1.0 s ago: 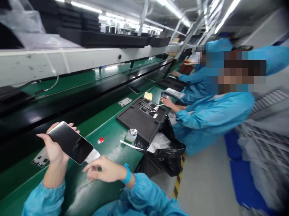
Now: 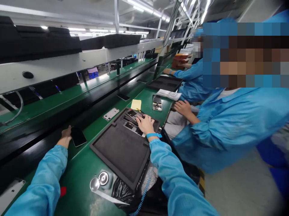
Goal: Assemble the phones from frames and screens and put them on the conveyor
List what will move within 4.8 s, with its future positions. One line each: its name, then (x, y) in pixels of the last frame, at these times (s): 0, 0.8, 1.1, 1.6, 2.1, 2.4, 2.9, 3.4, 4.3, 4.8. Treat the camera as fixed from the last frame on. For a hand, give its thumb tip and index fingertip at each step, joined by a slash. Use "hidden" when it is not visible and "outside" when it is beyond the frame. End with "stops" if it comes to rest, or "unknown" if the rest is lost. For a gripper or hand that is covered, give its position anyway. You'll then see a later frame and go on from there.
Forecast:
assembled black-screen phone: (74, 140) (81, 132) stops
silver phone frame: (111, 113) (115, 112) (101, 115) (64, 166) (65, 215) outside (55, 214) (19, 195) outside (24, 215)
phone screen panel: (137, 118) (135, 117) (132, 119) (116, 135) outside outside outside outside outside hidden
clear film with red tab: hidden hidden hidden hidden (30, 175) (26, 181) (33, 173) (55, 203) stops
right hand: (137, 119)/(137, 117) (135, 124)/(139, 117) (135, 126)/(137, 122) (114, 140)/(118, 137) outside outside outside/(5, 200) (41, 191)/(50, 196) outside unknown

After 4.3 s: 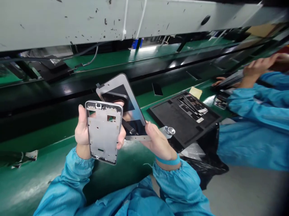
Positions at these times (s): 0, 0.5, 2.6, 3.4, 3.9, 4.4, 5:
silver phone frame: (104, 132) (99, 128) (86, 125) (98, 133) (96, 131) (111, 127) (106, 119)
phone screen panel: (124, 108) (175, 122) hidden hidden (113, 126) (114, 126) (111, 117)
left hand: (78, 102)/(125, 101) (77, 99)/(107, 88) (95, 114)/(102, 93) (113, 112)/(115, 99) (111, 119)/(112, 97) (111, 112)/(108, 96) (108, 120)/(111, 98)
right hand: (144, 122)/(118, 125) (167, 155)/(158, 127) unknown

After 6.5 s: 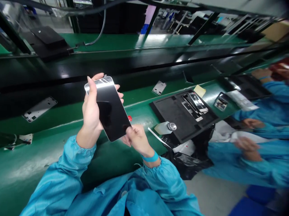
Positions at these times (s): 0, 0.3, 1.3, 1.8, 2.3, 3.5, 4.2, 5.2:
silver phone frame: (108, 109) (111, 106) (109, 90) (137, 85) stops
phone screen panel: (108, 109) (111, 106) (109, 90) (137, 85) stops
silver phone frame: (159, 88) (159, 88) (159, 88) (159, 88) (159, 88) (159, 88) (217, 70) (117, 128)
phone screen panel: hidden hidden hidden hidden hidden (199, 96) (199, 96) (197, 104)
small white wipe: (116, 130) (116, 130) (116, 130) (122, 127) (151, 123) hidden hidden (155, 116)
left hand: (86, 74)/(102, 75) (87, 76)/(103, 75) (109, 74)/(106, 75) (131, 134)/(123, 132) (170, 119)/(157, 122) (184, 85)/(175, 72) (181, 83)/(179, 73) (117, 96)/(136, 93)
right hand: (125, 127)/(129, 143) (119, 128)/(121, 145) (241, 157)/(192, 141) (218, 146)/(179, 134) (170, 166)/(151, 129) (198, 103)/(202, 100) (197, 103)/(205, 100) (208, 112)/(200, 122)

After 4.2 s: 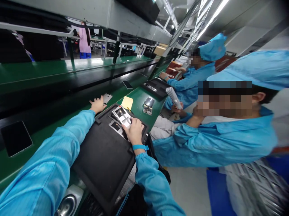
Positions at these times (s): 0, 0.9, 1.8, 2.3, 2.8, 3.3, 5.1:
silver phone frame: (106, 98) outside outside outside outside outside outside
phone screen panel: (123, 116) (48, 187) hidden hidden hidden hidden hidden
clear film with red tab: hidden (44, 136) outside outside hidden hidden hidden
right hand: (124, 124)/(129, 119) outside/(73, 213) unknown

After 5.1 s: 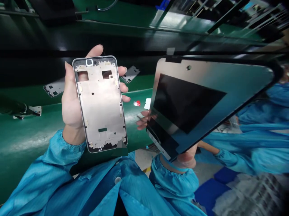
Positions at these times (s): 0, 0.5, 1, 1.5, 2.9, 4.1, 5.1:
silver phone frame: (100, 104) (104, 110) (108, 114) (106, 117) (121, 108) (126, 121) (109, 102)
phone screen panel: (199, 108) (198, 117) (197, 125) (145, 130) (126, 105) (126, 121) (109, 102)
left hand: (63, 61)/(103, 43) (76, 60)/(110, 51) (80, 61)/(118, 58) (73, 62)/(107, 52) (124, 93)/(125, 78) (118, 74)/(134, 90) (59, 71)/(94, 61)

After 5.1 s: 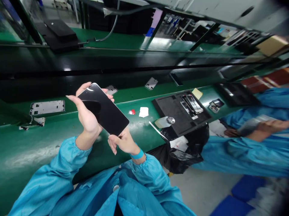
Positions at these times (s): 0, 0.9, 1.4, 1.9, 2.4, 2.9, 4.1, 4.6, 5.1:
silver phone frame: (103, 110) (148, 132) (150, 80) (157, 79) stops
phone screen panel: (103, 110) (148, 132) (150, 80) (157, 79) stops
silver phone frame: (151, 83) (151, 83) (151, 83) (151, 83) (158, 78) hidden (153, 125) (126, 97) (127, 111)
phone screen panel: hidden hidden (208, 98) (194, 98) (199, 98) (217, 95) (166, 103) (131, 64) (142, 82)
left hand: (66, 89)/(91, 81) (172, 108)/(171, 121) (152, 62)/(153, 68) (153, 75)/(148, 69) (168, 81)/(165, 70) unknown
right hand: (108, 136)/(113, 151) (171, 120)/(155, 129) (219, 103)/(202, 106) (194, 106)/(200, 103) (195, 103)/(202, 104) (226, 97)/(222, 101) (183, 100)/(177, 102) (140, 109)/(140, 115) unknown

